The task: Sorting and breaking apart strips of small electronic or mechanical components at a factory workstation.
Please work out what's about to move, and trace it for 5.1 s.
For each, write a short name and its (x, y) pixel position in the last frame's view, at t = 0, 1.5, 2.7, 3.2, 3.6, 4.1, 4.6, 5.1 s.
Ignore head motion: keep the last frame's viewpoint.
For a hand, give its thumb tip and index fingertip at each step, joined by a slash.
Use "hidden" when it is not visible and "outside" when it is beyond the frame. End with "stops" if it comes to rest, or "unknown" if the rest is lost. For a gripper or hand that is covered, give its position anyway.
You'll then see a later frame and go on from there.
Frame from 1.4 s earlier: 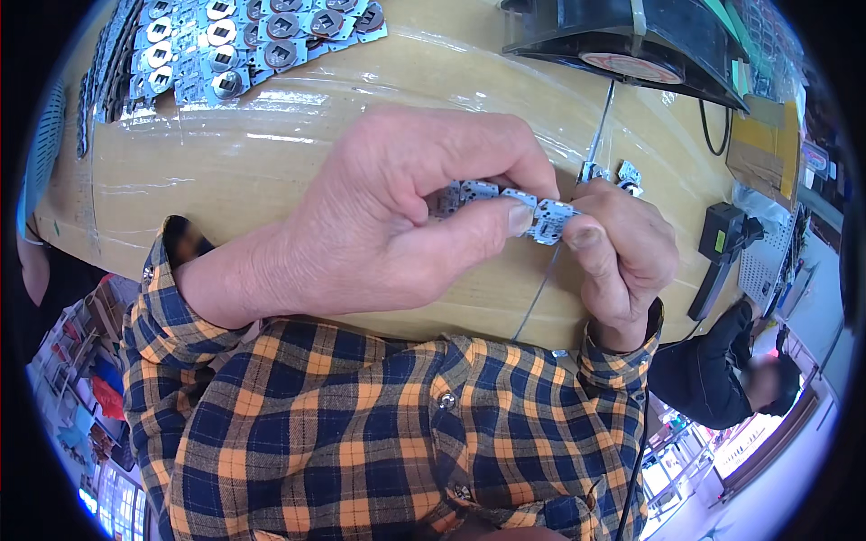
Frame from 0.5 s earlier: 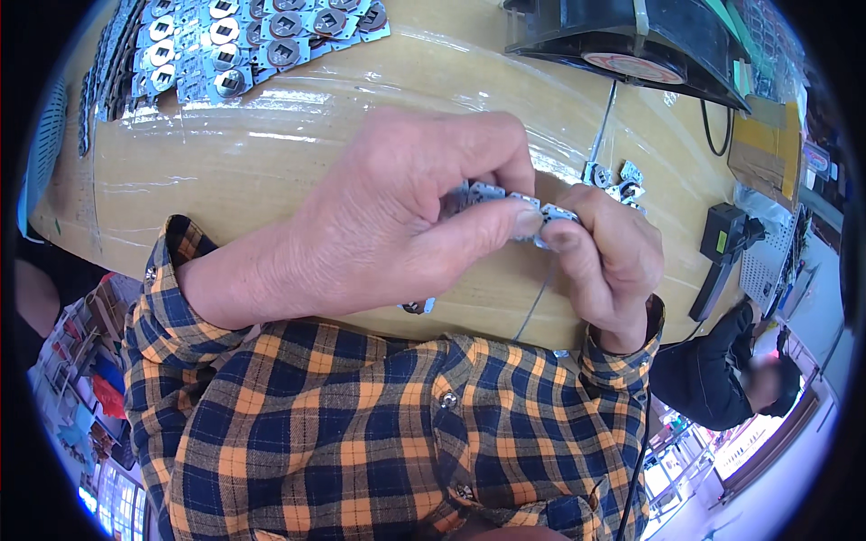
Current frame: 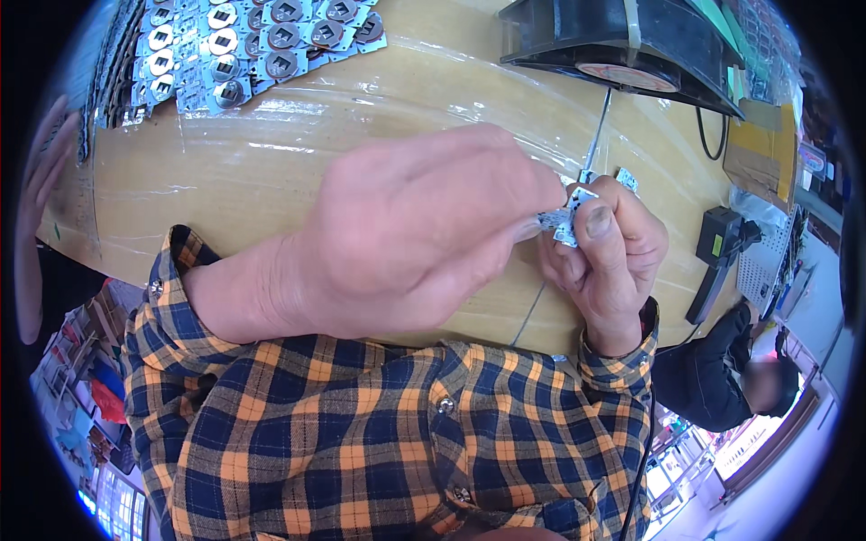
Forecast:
blue circuit board strip: (544, 220) (518, 209) (544, 220) (540, 216) (537, 213) (543, 214) (545, 214) (553, 217)
small blue circuit board: (575, 216) (500, 293) stops
left hand: (503, 219)/(559, 189) (517, 222)/(557, 200) (499, 224)/(562, 194) (504, 238)/(552, 224) (515, 222)/(557, 208) (528, 224)/(545, 205) (540, 235)/(558, 204) (508, 224)/(563, 197)
right hand: (597, 203)/(567, 237) (551, 236)/(554, 235) (588, 205)/(560, 236) (602, 206)/(568, 235) (582, 220)/(579, 231) (576, 226)/(556, 230) (612, 206)/(581, 253) (597, 211)/(568, 237)

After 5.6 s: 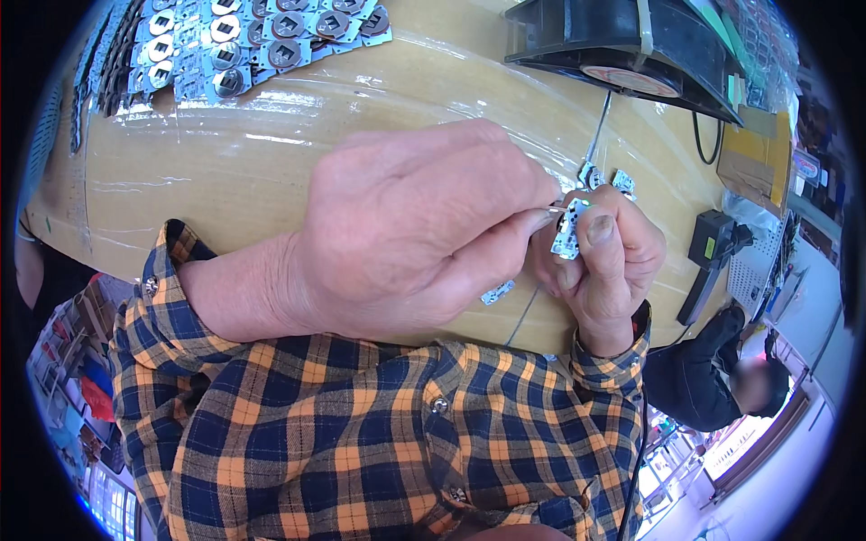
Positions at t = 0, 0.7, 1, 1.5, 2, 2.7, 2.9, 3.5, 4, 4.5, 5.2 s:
blue circuit board strip: (552, 208) (550, 216) (562, 230) (567, 231) hidden hidden hidden hidden hidden hidden hidden
blue circuit board strip: hidden hidden hidden hidden hidden outside outside outside (463, 208) (464, 216) (479, 222)
silver coin battery: hidden (599, 221) (620, 216) (652, 208) (681, 201) (743, 235) (743, 250) hidden hidden hidden hidden
left hand: (504, 221)/(558, 196) (529, 229)/(551, 212) (537, 243)/(552, 231) (534, 264)/(558, 215) (435, 314)/(483, 167) (617, 285)/(636, 249) (573, 228)/(588, 215) outside (412, 206)/(491, 171) (421, 217)/(507, 187) (433, 219)/(481, 203)
right hand: (590, 215)/(558, 240) (618, 221)/(582, 230) (589, 239)/(555, 245) (596, 214)/(557, 246) (704, 202)/(661, 233) (761, 238)/(722, 255) (764, 260)/(720, 273) (698, 211)/(661, 238) (661, 188)/(627, 201) (650, 192)/(622, 194) (632, 196)/(604, 193)

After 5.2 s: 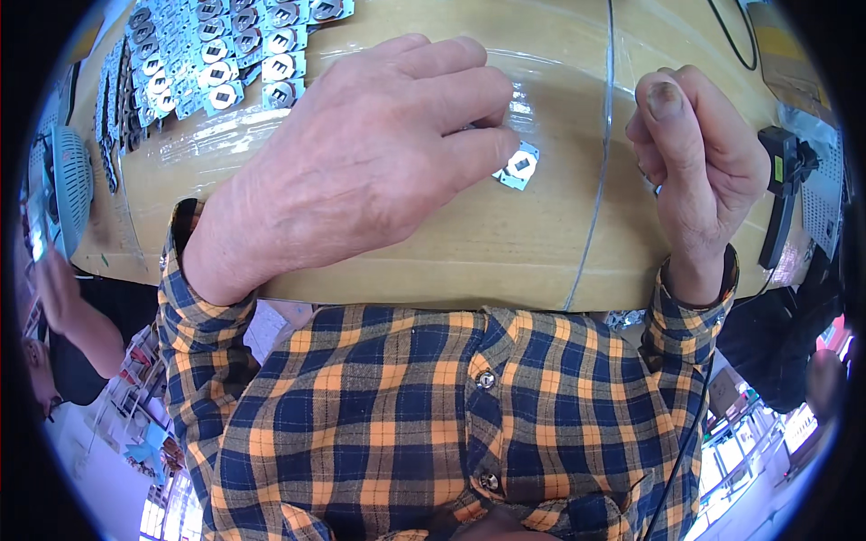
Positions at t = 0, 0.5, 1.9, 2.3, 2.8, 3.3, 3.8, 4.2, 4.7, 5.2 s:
blue circuit board strip: (503, 160) (483, 151) (489, 119) (503, 155) (505, 128) (570, 122) (534, 117) (509, 115) (529, 145) (502, 137)
small blue circuit board: hidden hidden hidden hidden (609, 127) (604, 124) (596, 135) (601, 135) (582, 190) (582, 190)
left hand: (454, 167)/(498, 137) (438, 159)/(421, 78) (504, 136)/(496, 111) (514, 166)/(504, 147) (530, 151)/(548, 137) (495, 136)/(561, 82) (490, 129)/(552, 76) (519, 130)/(544, 98) (524, 150)/(555, 130) (564, 126)/(550, 139)
right hand: (662, 88)/(635, 99) (635, 83)/(629, 113) (606, 112)/(596, 155) (581, 181)/(591, 192) (640, 91)/(614, 162) (609, 108)/(603, 142) (606, 113)/(594, 144) (623, 97)/(625, 133) (581, 138)/(597, 155) (642, 81)/(632, 167)

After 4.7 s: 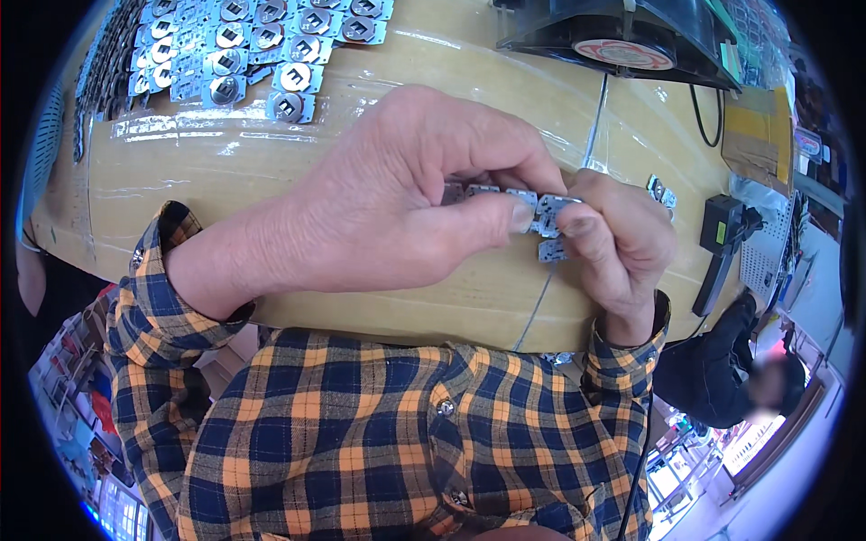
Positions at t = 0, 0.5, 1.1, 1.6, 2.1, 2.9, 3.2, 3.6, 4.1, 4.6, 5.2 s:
blue circuit board strip: (514, 206) (509, 204) (565, 191) (555, 198) (545, 205) (525, 193) (527, 171) (551, 174) (552, 196) (521, 185) (533, 185)
small blue circuit board: hidden (603, 204) (579, 201) (578, 205) (585, 210) (544, 247) stops
small blue circuit board: hidden hidden hidden hidden hidden hidden (589, 180) (573, 181) (568, 208) (579, 209) hidden
left hand: (512, 211)/(542, 198) (568, 207)/(546, 211) (502, 186)/(555, 161) (513, 200)/(560, 171) (518, 201)/(552, 187) (535, 204)/(529, 195) (547, 191)/(551, 175) (504, 176)/(553, 146) (507, 208)/(550, 186) (507, 190)/(536, 178) (533, 193)/(556, 181)
right hand: (561, 207)/(568, 220) (625, 169)/(600, 236) (606, 179)/(586, 222) (605, 193)/(585, 221) (601, 183)/(598, 213) (572, 197)/(576, 228) (619, 162)/(589, 209) (588, 168)/(581, 219) (596, 174)/(590, 213) (587, 193)/(587, 203) (576, 196)/(563, 215)

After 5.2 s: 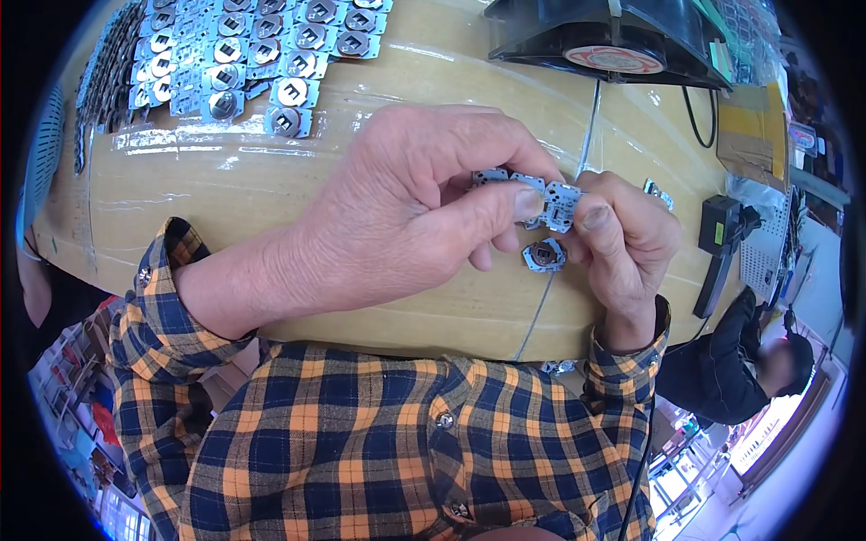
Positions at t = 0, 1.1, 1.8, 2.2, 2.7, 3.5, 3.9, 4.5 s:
blue circuit board strip: (530, 193) (534, 199) (558, 199) (549, 178) (541, 214) (536, 195) (543, 212) (544, 193)
left hand: (531, 202)/(553, 189) (524, 212)/(550, 197) (514, 199)/(562, 168) (507, 184)/(551, 151) (517, 223)/(542, 210) (517, 201)/(535, 189) (520, 214)/(534, 197) (543, 209)/(559, 177)
right hand: (573, 203)/(561, 222) (556, 211)/(563, 221) (598, 191)/(569, 218) (602, 178)/(579, 232) (591, 175)/(587, 220) (574, 196)/(565, 220) (542, 226)/(549, 218) (619, 190)/(580, 231)

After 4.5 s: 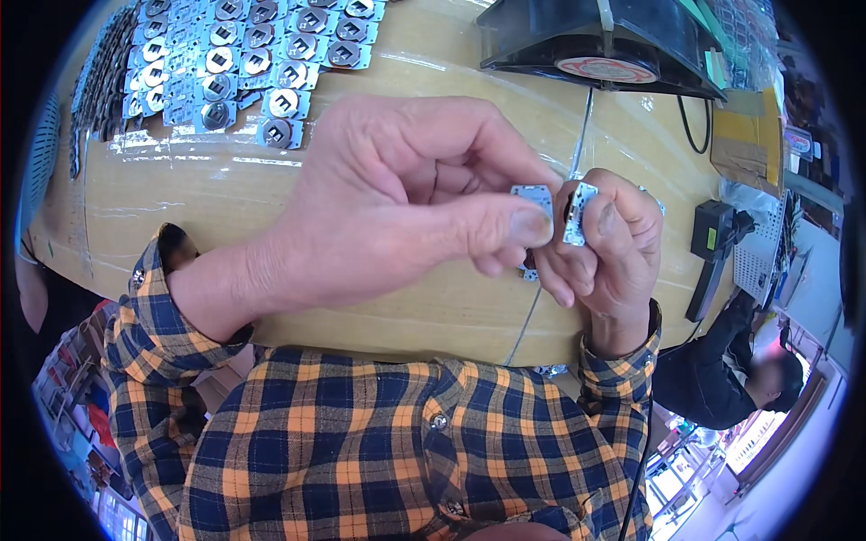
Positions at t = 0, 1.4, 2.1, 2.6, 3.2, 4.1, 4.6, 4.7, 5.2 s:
blue circuit board strip: (532, 206) (518, 206) (550, 219) (551, 233) (552, 207) hidden hidden hidden hidden
blue circuit board strip: hidden hidden hidden hidden hidden (363, 57) (523, 209) (521, 220) (506, 213)
silver coin battery: hidden hidden (567, 207) hidden hidden (553, 197) (592, 219) (598, 222) (606, 214)
small blue circuit board: (578, 214) (558, 217) hidden hidden hidden hidden hidden hidden hidden
left hand: (531, 222)/(548, 188) (493, 203)/(527, 191) (523, 237)/(544, 204) (530, 227)/(552, 210) (531, 234)/(536, 207) (321, 89)/(310, 53) (492, 219)/(529, 178) (488, 226)/(523, 188) (510, 231)/(515, 200)
right hand: (609, 201)/(569, 241) (580, 198)/(580, 216) (541, 219)/(549, 229) (587, 212)/(562, 247) (577, 179)/(557, 223) (544, 230)/(564, 235) (549, 226)/(547, 218) (590, 232)/(568, 227) (613, 224)/(574, 239)

